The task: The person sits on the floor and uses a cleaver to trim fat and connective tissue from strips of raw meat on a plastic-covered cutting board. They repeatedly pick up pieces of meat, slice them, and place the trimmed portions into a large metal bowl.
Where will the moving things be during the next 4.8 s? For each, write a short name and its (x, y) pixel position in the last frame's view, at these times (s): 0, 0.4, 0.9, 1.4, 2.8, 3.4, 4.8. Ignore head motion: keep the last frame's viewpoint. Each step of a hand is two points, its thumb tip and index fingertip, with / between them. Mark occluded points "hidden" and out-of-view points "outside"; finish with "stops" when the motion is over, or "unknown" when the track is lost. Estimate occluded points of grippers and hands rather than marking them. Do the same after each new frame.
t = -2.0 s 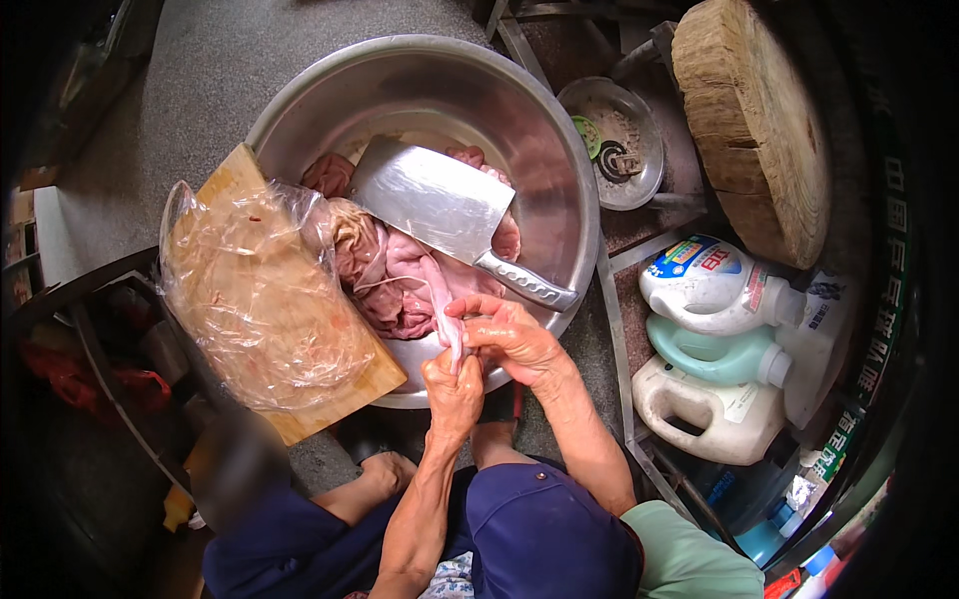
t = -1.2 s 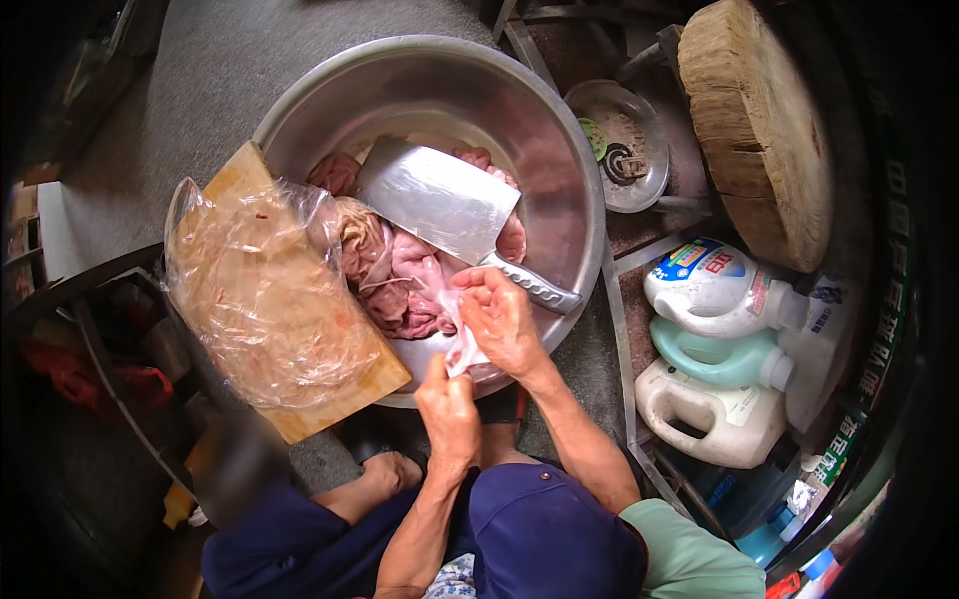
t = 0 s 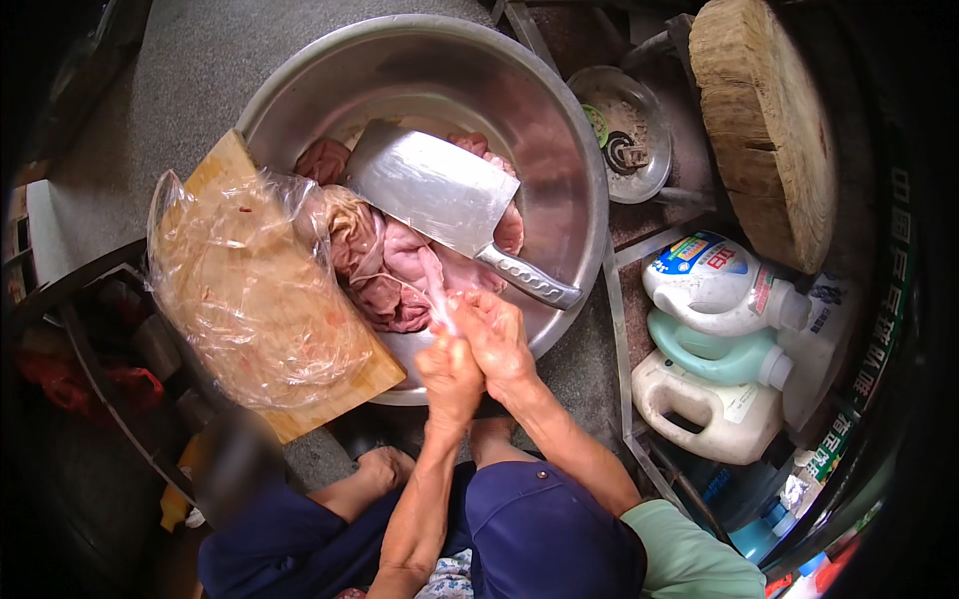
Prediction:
narrow strip of pink raw meat: (441, 302) (455, 315) (459, 315) (462, 310) (459, 313) (462, 310) (468, 314)
left hand: (458, 336)/(469, 334) (449, 331)/(467, 332) (451, 336)/(467, 336) (455, 338)/(467, 330) (449, 337)/(462, 330) (461, 346)/(467, 357) (469, 348)/(480, 358)
right hand: (454, 305)/(445, 301) (465, 335)/(457, 303) (468, 334)/(452, 314) (464, 322)/(459, 306) (467, 333)/(456, 316) (469, 318)/(464, 304) (473, 312)/(462, 300)

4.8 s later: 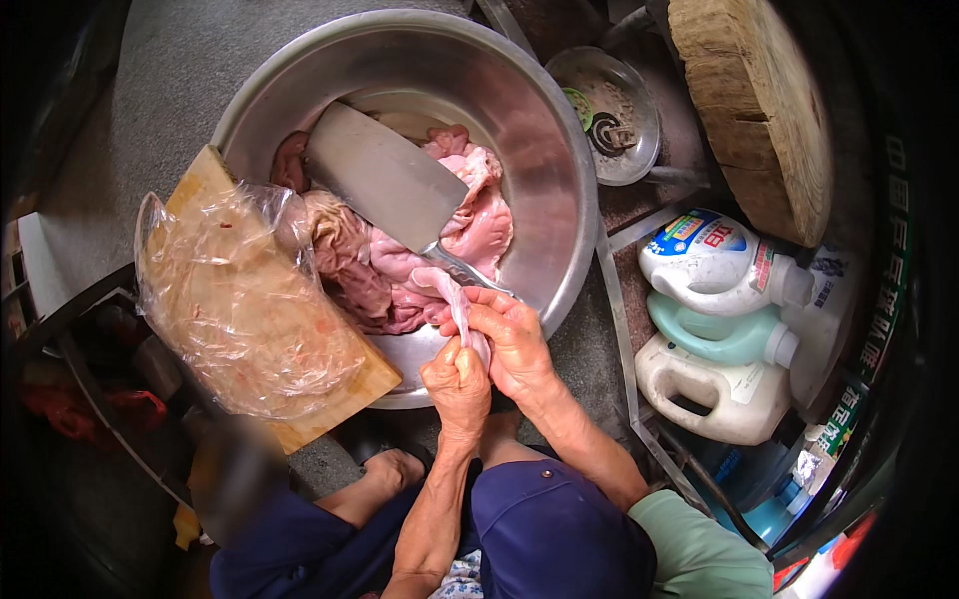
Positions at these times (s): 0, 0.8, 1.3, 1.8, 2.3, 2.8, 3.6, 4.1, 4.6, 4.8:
narrow strip of pink raw meat: (458, 311) (440, 306) (431, 314) (425, 308) (216, 327) (233, 346) (245, 323) (268, 321) stops
left hand: (462, 346)/(475, 355) (455, 355)/(473, 360) (448, 353)/(459, 363) (442, 349)/(454, 365) (275, 417)/(256, 381) (220, 371)/(220, 340) (179, 310)/(177, 285) (268, 340)/(258, 321) (278, 343)/(266, 326) (285, 344)/(272, 328)
right hand: (463, 309)/(451, 298) (446, 320)/(433, 285) (430, 301)/(434, 292) (426, 294)/(415, 271) (229, 319)/(206, 306) (252, 342)/(252, 327) (285, 326)/(314, 316) (304, 338)/(344, 323) (449, 258)/(461, 227) (452, 253)/(462, 221)

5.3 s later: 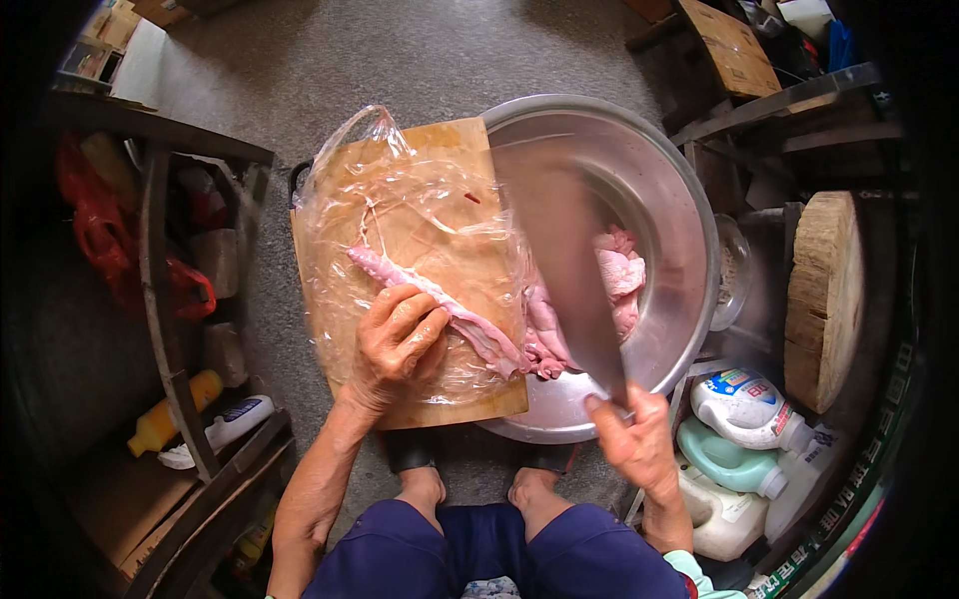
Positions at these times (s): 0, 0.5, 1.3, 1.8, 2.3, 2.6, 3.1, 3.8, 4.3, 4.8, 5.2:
steel cleaver: (577, 292) (432, 297) (606, 268) (610, 281) (541, 303) (553, 335) (539, 396) (458, 341) (450, 324) (453, 311) (470, 303)
narrow strip of pink raw meat: (437, 301) (433, 294) (447, 295) (372, 270) (399, 284) (406, 284) (409, 283) (407, 269) (407, 275) (413, 275) (431, 284)
left hand: (434, 331)/(441, 312) (432, 339)/(438, 318) (452, 303)/(452, 288) (371, 254)/(359, 223) (399, 321)/(395, 290) (401, 307)/(405, 278) (400, 302)/(403, 285) (412, 312)/(413, 289) (413, 313)/(410, 288) (409, 308)/(409, 276) (430, 313)/(431, 283)
right hand: (588, 401)/(586, 364) (514, 402)/(508, 358) (598, 404)/(590, 389) (601, 410)/(594, 395) (578, 438)/(578, 393) (607, 466)/(607, 418) (624, 502)/(614, 460) (549, 466)/(556, 408) (548, 454)/(550, 412) (539, 438)/(540, 404) (555, 437)/(550, 401)

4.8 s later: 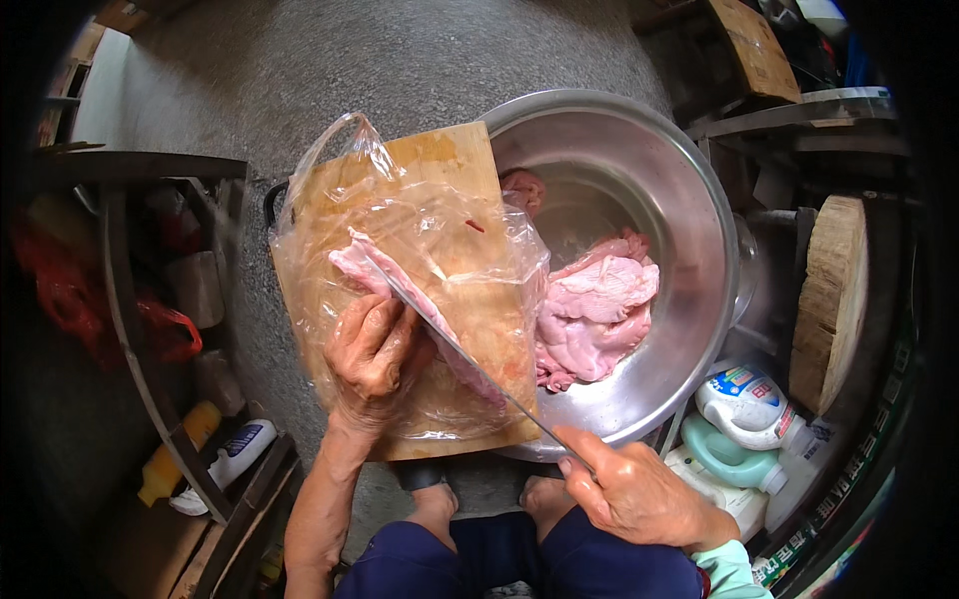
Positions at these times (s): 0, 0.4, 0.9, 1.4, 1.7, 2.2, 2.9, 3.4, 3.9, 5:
steel cleaver: (472, 364) (488, 350) (492, 341) (495, 351) (543, 410) (530, 378) (491, 357) (489, 343) (559, 393) (558, 347)
narrow strip of pink raw meat: (418, 305) (439, 315) (453, 319) (462, 322) (465, 324) (463, 322) (458, 304) (460, 304) (460, 316) (449, 318)
left hand: (416, 339)/(414, 309) (439, 345)/(440, 317) (455, 345)/(457, 323) (456, 344)/(455, 319) (459, 340)/(456, 322) (455, 346)/(455, 328) (450, 355)/(451, 331) (457, 340)/(456, 314) (447, 332)/(448, 317) (422, 338)/(425, 318)
right hand: (564, 480)/(563, 444) (578, 477)/(571, 437) (582, 469)/(573, 426) (586, 477)/(584, 442) (621, 505)/(618, 475) (618, 492)/(619, 470) (600, 466)/(606, 457) (606, 460)/(612, 434) (640, 490)/(657, 484) (629, 472)/(640, 466)

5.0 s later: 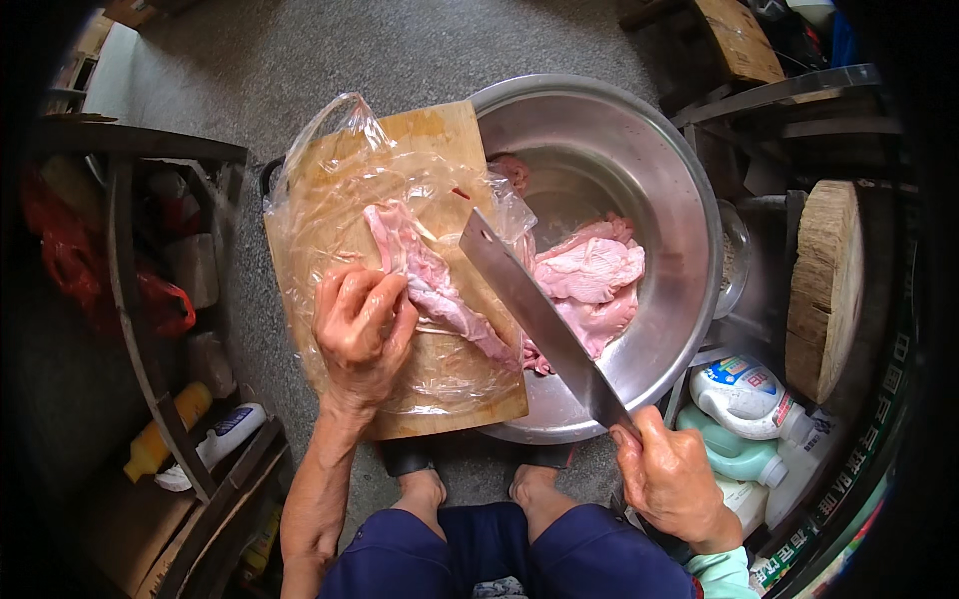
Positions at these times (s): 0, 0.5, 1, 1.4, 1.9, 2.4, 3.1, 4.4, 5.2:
steel cleaver: (539, 317) (501, 366) (493, 371) (495, 373) (482, 354) (460, 328) (538, 324) (492, 367) (497, 365)
left hand: (405, 309)/(407, 285) (432, 341)/(437, 316) (432, 348)/(432, 323) (431, 350)/(433, 325) (423, 347)/(432, 319) (428, 340)/(435, 312) (430, 318)/(439, 297) (441, 367)/(456, 338) (442, 352)/(448, 325)
right hand: (617, 449)/(628, 441) (613, 472)/(620, 468) (623, 479)/(622, 460) (622, 471)/(623, 452) (605, 464)/(613, 451) (582, 439)/(594, 423) (617, 452)/(634, 447) (612, 473)/(614, 456) (618, 467)/(621, 447)

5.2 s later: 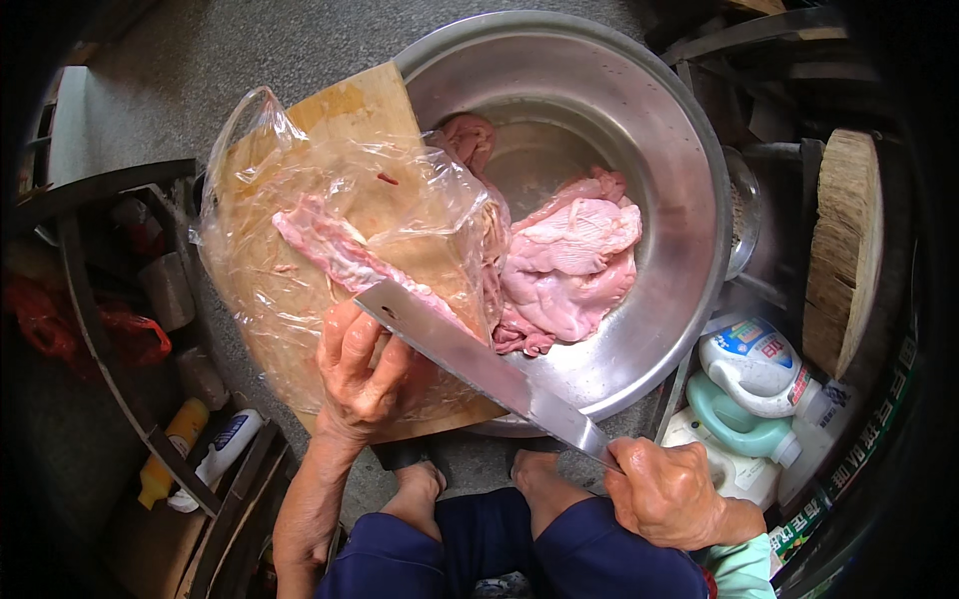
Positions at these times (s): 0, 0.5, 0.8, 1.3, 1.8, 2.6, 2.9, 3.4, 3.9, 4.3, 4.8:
steel cleaver: (469, 362) (474, 343) (460, 366) (460, 368) (442, 355) (433, 327) (447, 336) (415, 306) (539, 353) (517, 353) (480, 372)
narrow strip of pink raw meat: (378, 276) (372, 275) (375, 276) (370, 272) (366, 271) (375, 260) (371, 261) (372, 258) (360, 277) stops
left hand: (406, 353)/(404, 328) (404, 345)/(406, 316) (388, 371)/(399, 332) (397, 362)/(398, 327) (390, 364)/(395, 326) (396, 339)/(397, 305) (398, 339)/(402, 305) (406, 327)/(402, 297) (364, 318)/(357, 297) (398, 354)/(414, 318) (404, 367)/(410, 340)
right hand: (612, 471)/(613, 453) (611, 468)/(612, 448) (615, 472)/(614, 454) (620, 475)/(618, 456) (617, 458)/(618, 440) (593, 442)/(604, 432) (604, 452)/(616, 443) (574, 435)/(575, 412) (634, 477)/(657, 475) (624, 475)/(643, 476) (627, 475)/(631, 465)

